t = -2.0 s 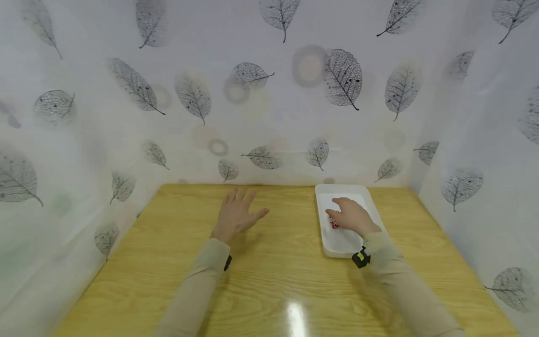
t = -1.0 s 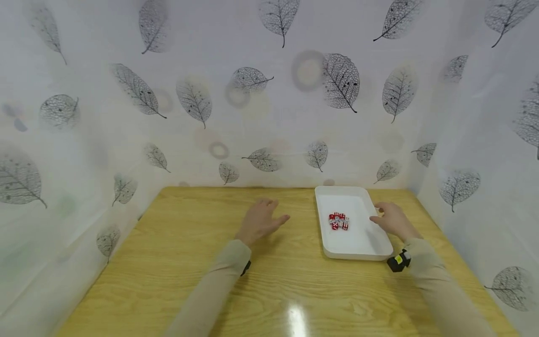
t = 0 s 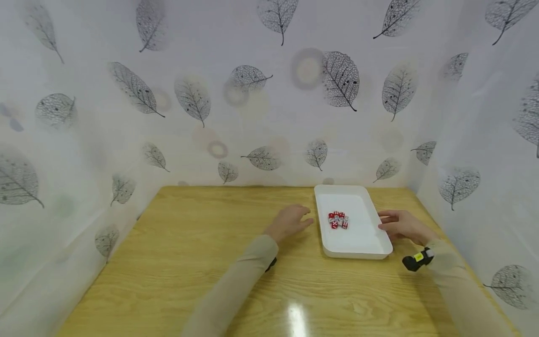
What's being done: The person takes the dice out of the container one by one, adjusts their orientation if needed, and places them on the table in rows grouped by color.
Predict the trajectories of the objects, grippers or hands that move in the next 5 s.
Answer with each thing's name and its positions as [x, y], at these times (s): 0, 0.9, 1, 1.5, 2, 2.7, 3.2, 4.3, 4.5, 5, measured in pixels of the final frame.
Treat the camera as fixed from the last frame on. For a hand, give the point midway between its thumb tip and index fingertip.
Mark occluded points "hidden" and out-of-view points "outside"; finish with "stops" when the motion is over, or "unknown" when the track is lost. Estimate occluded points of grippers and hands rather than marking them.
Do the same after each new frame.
red die with white pips: [334, 226] hidden hidden hidden [335, 226] [330, 214] [314, 206] [298, 212] stops
left hand: [312, 218] [335, 227] [334, 227] [335, 228] [336, 228] [333, 216] [317, 209] [299, 216] stops

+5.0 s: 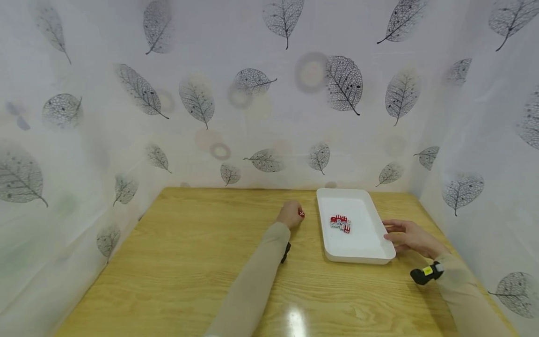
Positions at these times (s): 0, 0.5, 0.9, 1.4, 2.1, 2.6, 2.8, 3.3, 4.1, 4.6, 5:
left hand: [302, 218] [298, 219] [297, 220] [304, 214] [323, 216] [334, 222] [340, 225] [345, 232] [347, 234] [345, 239] [343, 238]

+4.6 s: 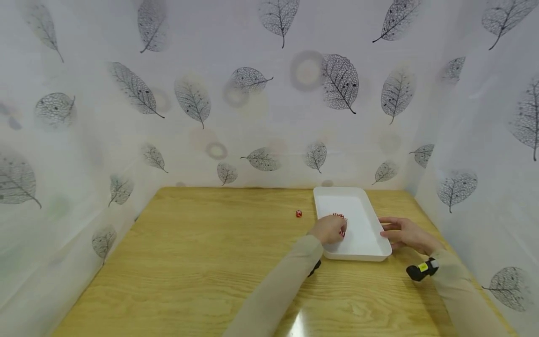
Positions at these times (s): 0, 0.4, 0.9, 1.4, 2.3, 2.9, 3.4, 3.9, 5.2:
small red die with white pips: [343, 232] [342, 232] [339, 224] [333, 220] [312, 214] [294, 210] [284, 212] stops
left hand: [341, 237] [340, 237] [341, 229] [336, 223] [316, 219] [296, 215] [284, 215] stops

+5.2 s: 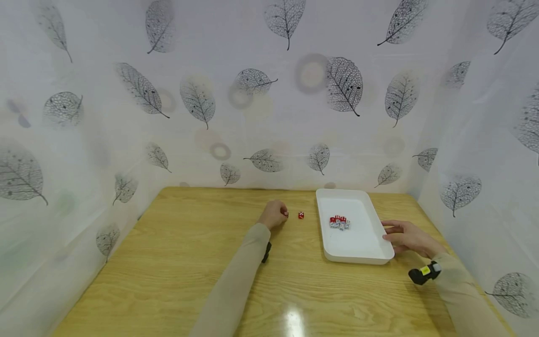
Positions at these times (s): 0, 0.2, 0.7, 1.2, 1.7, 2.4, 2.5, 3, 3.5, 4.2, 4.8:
dark red die: [333, 219] [333, 219] [333, 219] [333, 219] [333, 219] hidden hidden hidden hidden [331, 216] [316, 210]
left hand: [287, 217] [286, 216] [287, 208] [307, 213] [325, 215] [333, 225] [333, 225] [336, 226] [335, 229] [335, 218] [320, 211]

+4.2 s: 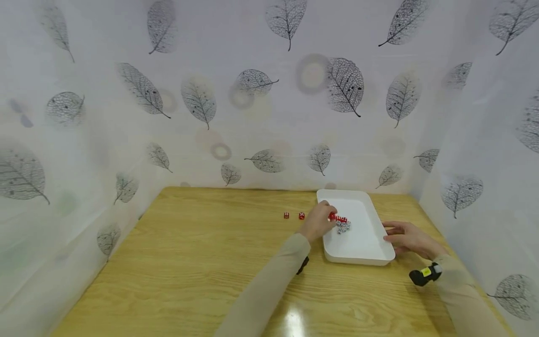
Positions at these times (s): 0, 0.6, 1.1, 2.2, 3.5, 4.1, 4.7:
dark red die: [332, 216] [317, 210] [303, 207] [268, 208] [268, 214] stops
left hand: [336, 219] [321, 211] [307, 208] [272, 210] [270, 216] [270, 217] [266, 213]

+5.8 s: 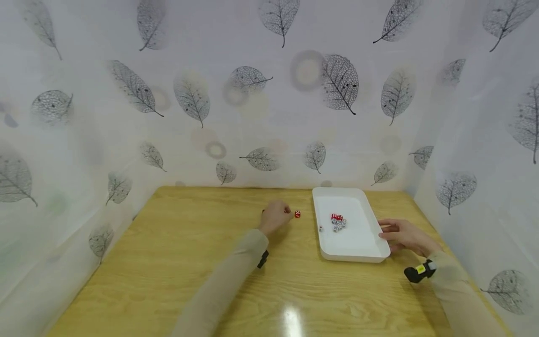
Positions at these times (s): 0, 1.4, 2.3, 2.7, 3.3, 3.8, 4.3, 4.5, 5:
red die with white pips: [334, 216] [334, 216] hidden hidden hidden [335, 218] [326, 213] [324, 214] [312, 213]
left hand: [292, 217] [334, 219] [338, 223] [336, 226] [336, 226] [337, 222] [329, 215] [327, 216] [314, 215]

